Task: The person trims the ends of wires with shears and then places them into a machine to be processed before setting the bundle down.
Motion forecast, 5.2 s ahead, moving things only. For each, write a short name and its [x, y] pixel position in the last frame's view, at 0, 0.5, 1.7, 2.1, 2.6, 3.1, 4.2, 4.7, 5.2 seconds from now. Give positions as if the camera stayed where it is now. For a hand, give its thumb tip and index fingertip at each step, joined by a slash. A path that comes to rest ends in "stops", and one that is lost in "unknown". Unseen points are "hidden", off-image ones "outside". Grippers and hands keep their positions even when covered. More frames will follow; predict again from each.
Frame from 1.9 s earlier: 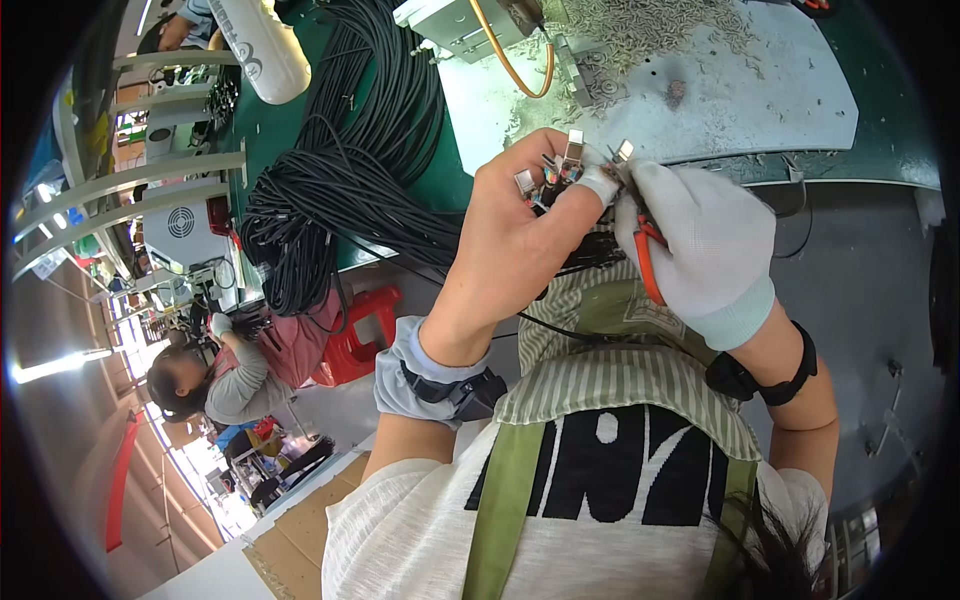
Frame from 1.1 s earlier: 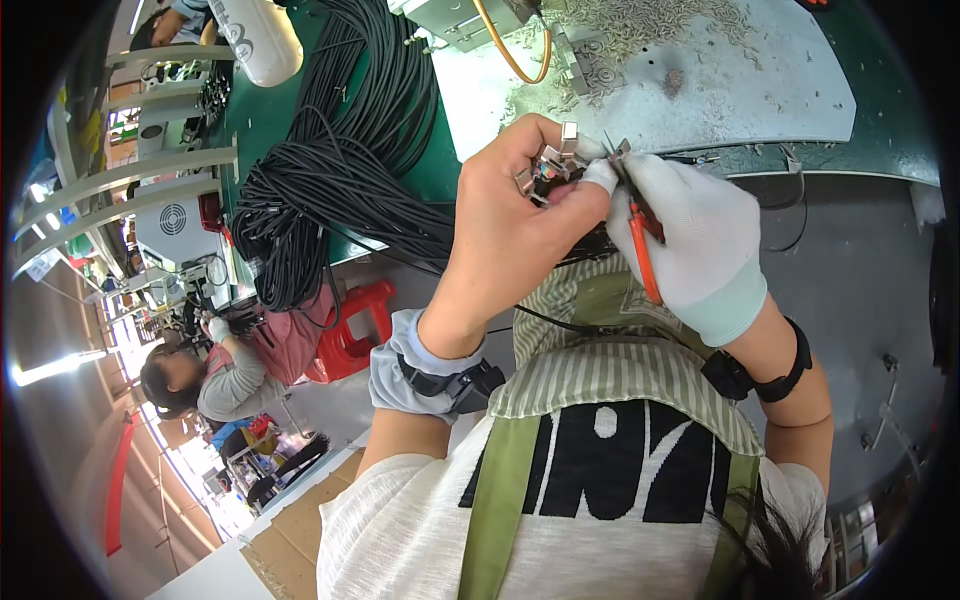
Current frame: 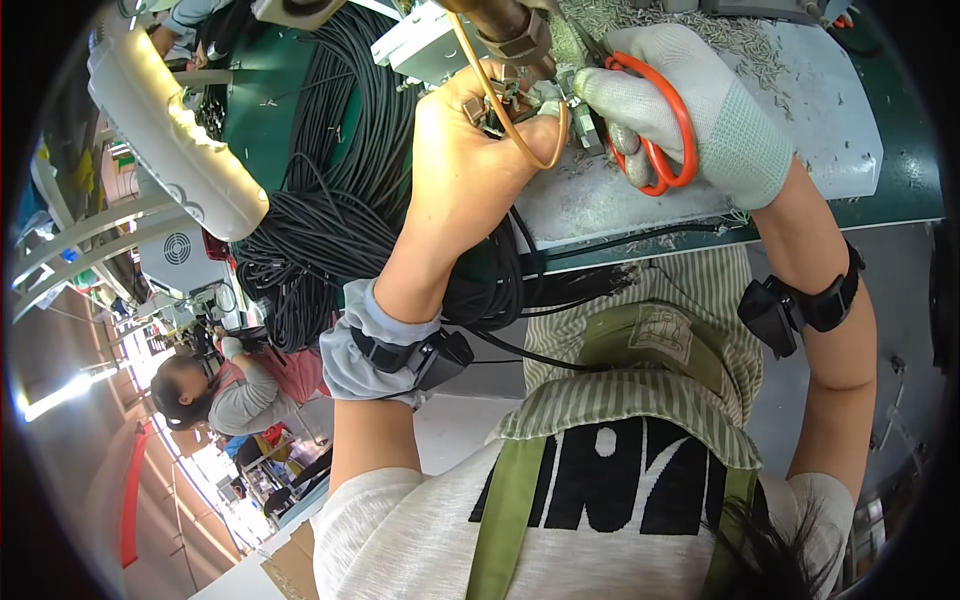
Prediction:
orange-handled shears: [633, 102] [642, 104] [681, 356] [764, 270] [678, 262] [660, 291] [671, 130] [678, 130] [687, 133]
bunch of black cables with metal plugs: [507, 225] [511, 228] [522, 309] [532, 279] [549, 266] [558, 269] [525, 219] [526, 228] [534, 233]
left hand: [568, 119]/[550, 105] [571, 124]/[562, 107] [563, 317]/[587, 305] [562, 274]/[581, 248] [588, 254]/[584, 232] [592, 246]/[584, 231] [571, 124]/[558, 120] [588, 145]/[568, 134] [594, 140]/[590, 114]
right hand: [576, 79]/[616, 122] [589, 89]/[623, 129] [640, 328]/[641, 345] [731, 253]/[743, 247] [635, 257]/[649, 250] [623, 274]/[639, 263] [621, 103]/[643, 143] [623, 109]/[650, 145] [629, 104]/[659, 144]

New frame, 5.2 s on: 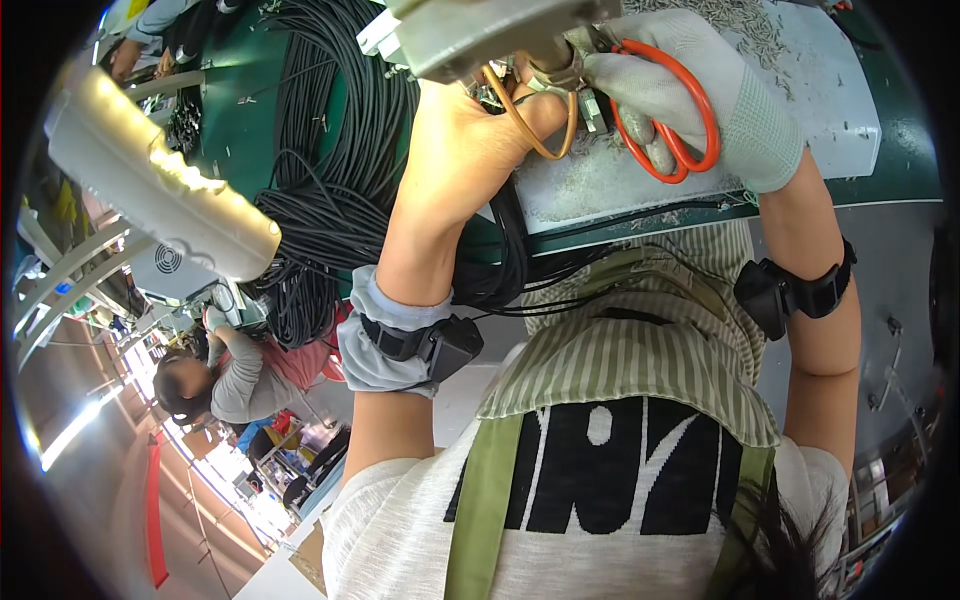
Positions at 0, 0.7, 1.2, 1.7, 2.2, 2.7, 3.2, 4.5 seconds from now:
orange-handled shears: [651, 93] [678, 217] [653, 238] [640, 236] [634, 245] [655, 235] [640, 89] [649, 91]
bunch of black cables with metal plugs: [507, 202] [554, 233] [501, 205] [523, 209] [528, 204] [525, 181] [492, 183] [513, 202]
left hand: [559, 106]/[555, 81] [584, 242]/[592, 206] [561, 188]/[551, 173] [570, 192]/[563, 178] [575, 194]/[563, 171] [586, 189]/[577, 163] [528, 86]/[517, 98] [549, 114]/[545, 103]
right hand: [588, 68]/[624, 105] [656, 169]/[672, 152] [640, 185]/[643, 148] [621, 215]/[626, 177] [622, 203]/[619, 171] [615, 229]/[611, 210] [585, 67]/[609, 96] [595, 73]/[624, 103]

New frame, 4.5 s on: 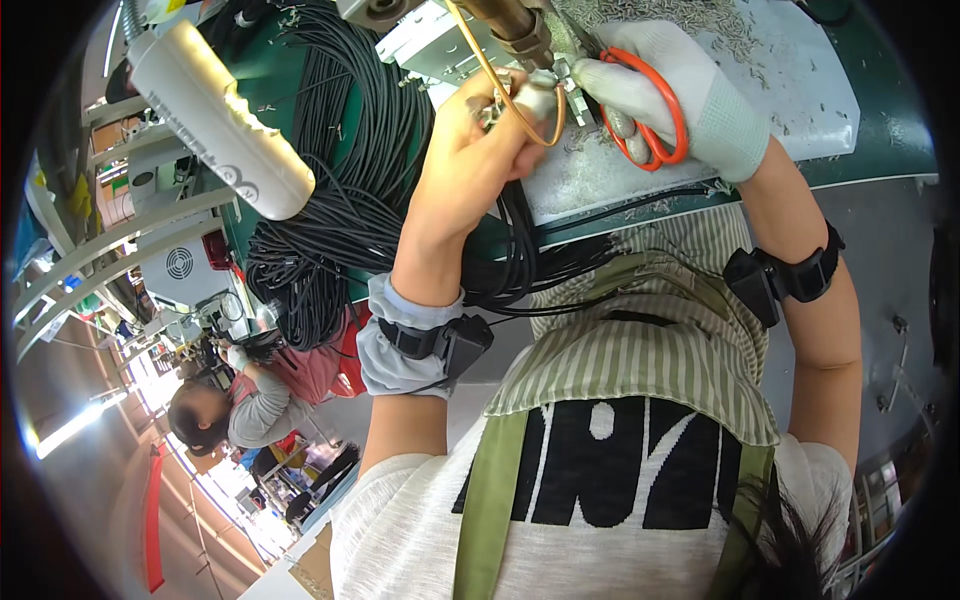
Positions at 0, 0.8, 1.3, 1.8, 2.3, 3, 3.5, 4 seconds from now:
orange-handled shears: [630, 90] [683, 204] [643, 236] [644, 245] [653, 242] [662, 228] [625, 78] [633, 80]
bunch of black cables with metal plugs: [513, 198] [565, 224] [549, 194] [556, 203] [547, 225] [501, 173] [504, 179] [506, 183]
left hand: [543, 117]/[540, 108] [602, 236]/[600, 198] [582, 195]/[565, 171] [592, 207]/[575, 178] [580, 209]/[574, 174] [550, 174]/[545, 167] [535, 94]/[521, 88] [549, 102]/[531, 97]
right hand: [580, 76]/[609, 103] [644, 188]/[660, 218] [642, 203]/[640, 173] [633, 224]/[641, 209] [613, 242]/[641, 245] [633, 210]/[646, 204] [574, 61]/[609, 93] [583, 65]/[613, 98]

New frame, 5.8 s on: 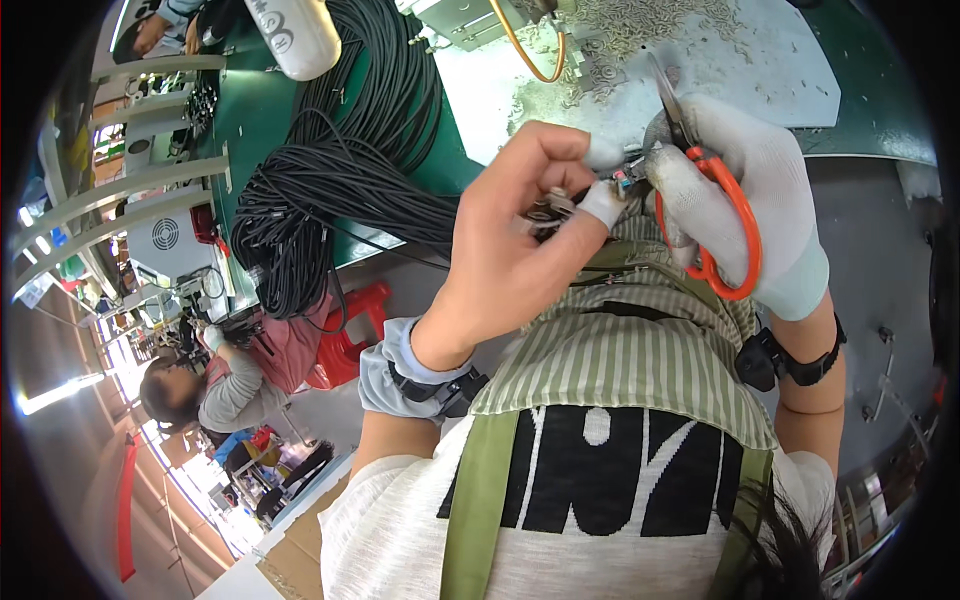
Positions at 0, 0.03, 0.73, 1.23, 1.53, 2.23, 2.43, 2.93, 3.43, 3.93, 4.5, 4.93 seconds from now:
orange-handled shears: [699, 180] [697, 176] [655, 227] [646, 207] [655, 210] [633, 61] [634, 64] [644, 74] [649, 78] [681, 198] [681, 162] [651, 209]
bunch of black cables with metal plugs: [555, 213] [540, 214] [548, 215] [528, 187] [528, 166] [497, 153] [498, 159] [508, 185] [512, 177] [515, 211] [527, 165] [548, 162]
left hand: [596, 197]/[601, 177] [597, 193]/[600, 170] [584, 194]/[591, 161] [585, 169]/[572, 140] [596, 159]/[590, 144] [538, 69]/[527, 62] [551, 79]/[532, 67] [569, 97]/[546, 79] [525, 94]/[536, 97] [482, 123]/[553, 122] [588, 171]/[579, 149] [588, 169]/[580, 139]
right hand: [657, 157]/[654, 157] [657, 156]/[656, 151] [618, 212]/[636, 210] [614, 181]/[636, 176] [623, 203]/[630, 197] [585, 41]/[604, 69] [569, 42]/[597, 71] [584, 59]/[605, 87] [598, 70]/[624, 96] [646, 173]/[652, 149] [651, 148]/[653, 124] [636, 197]/[649, 185]

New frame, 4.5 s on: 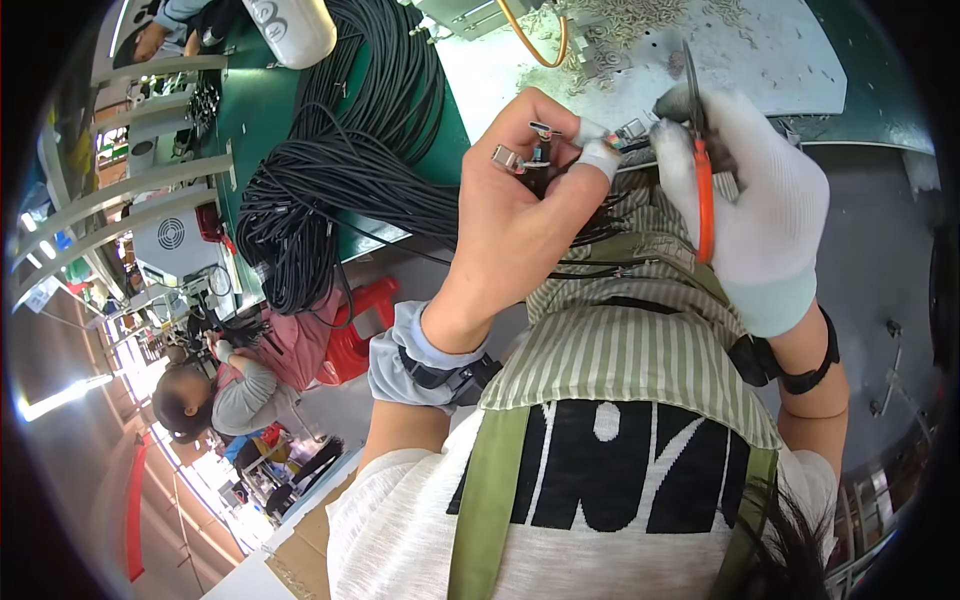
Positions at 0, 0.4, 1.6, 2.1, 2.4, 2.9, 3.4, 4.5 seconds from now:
orange-handled shears: [702, 162] [669, 210] [706, 180] [710, 206] [707, 203] [658, 216] [664, 212] [639, 196]
bunch of black cables with metal plugs: [540, 162] [562, 159] [563, 190] [554, 207] [598, 270] [552, 184] [552, 197] [548, 159]
left hand: [604, 169]/[595, 146] [604, 167]/[596, 136] [617, 187]/[608, 159] [605, 197]/[609, 169] [621, 209]/[623, 181] [589, 164]/[559, 105] [602, 174]/[583, 122] [594, 162]/[583, 151]
right hand: [671, 147]/[673, 121] [654, 197]/[667, 185] [667, 159]/[654, 137] [678, 175]/[658, 199] [669, 160]/[670, 205] [661, 195]/[651, 143] [647, 199]/[640, 153] [628, 170]/[631, 141]

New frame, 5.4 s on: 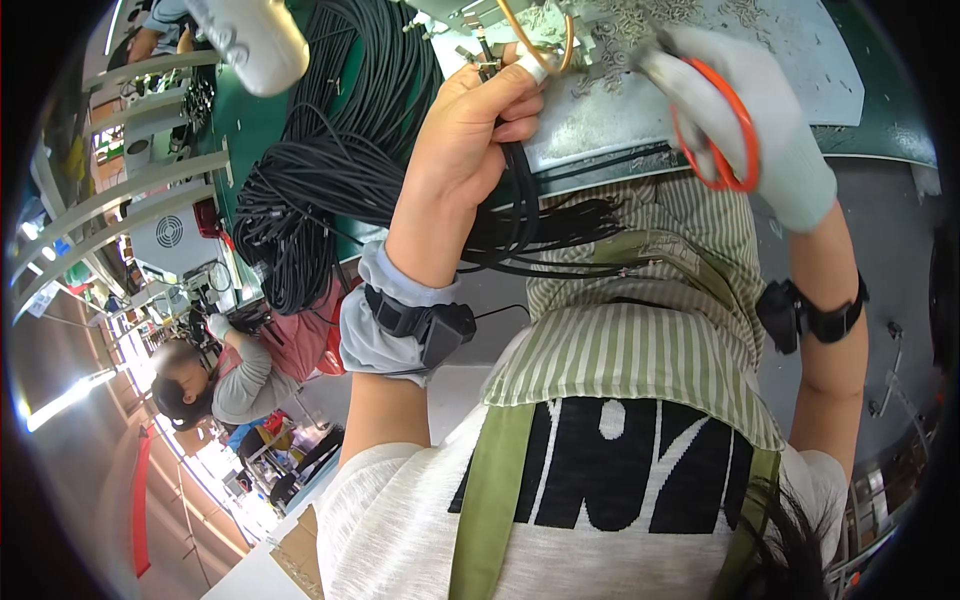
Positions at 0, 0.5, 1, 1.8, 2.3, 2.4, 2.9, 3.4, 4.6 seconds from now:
orange-handled shears: [705, 108] [669, 50] [661, 53] [755, 112] [755, 198] [758, 203] [716, 227] [698, 248] [682, 218]
bunch of black cables with metal plugs: [516, 159] [523, 161] [519, 176] [501, 182] [609, 192] [612, 199] [560, 173] [576, 203] [565, 146]
left hand: [529, 64]/[524, 65] [577, 70]/[550, 45] [579, 80]/[547, 51] [494, 94]/[517, 94] [637, 196]/[630, 159] [647, 200]/[643, 157] [623, 170]/[608, 143] [613, 189]/[612, 143] [598, 152]/[608, 144]
right hand: [653, 70]/[669, 103] [605, 29]/[644, 66] [611, 30]/[634, 63] [708, 88]/[716, 115] [720, 160]/[704, 163] [722, 193]/[702, 198] [717, 167]/[706, 129] [672, 233]/[669, 207] [650, 208]/[666, 207]

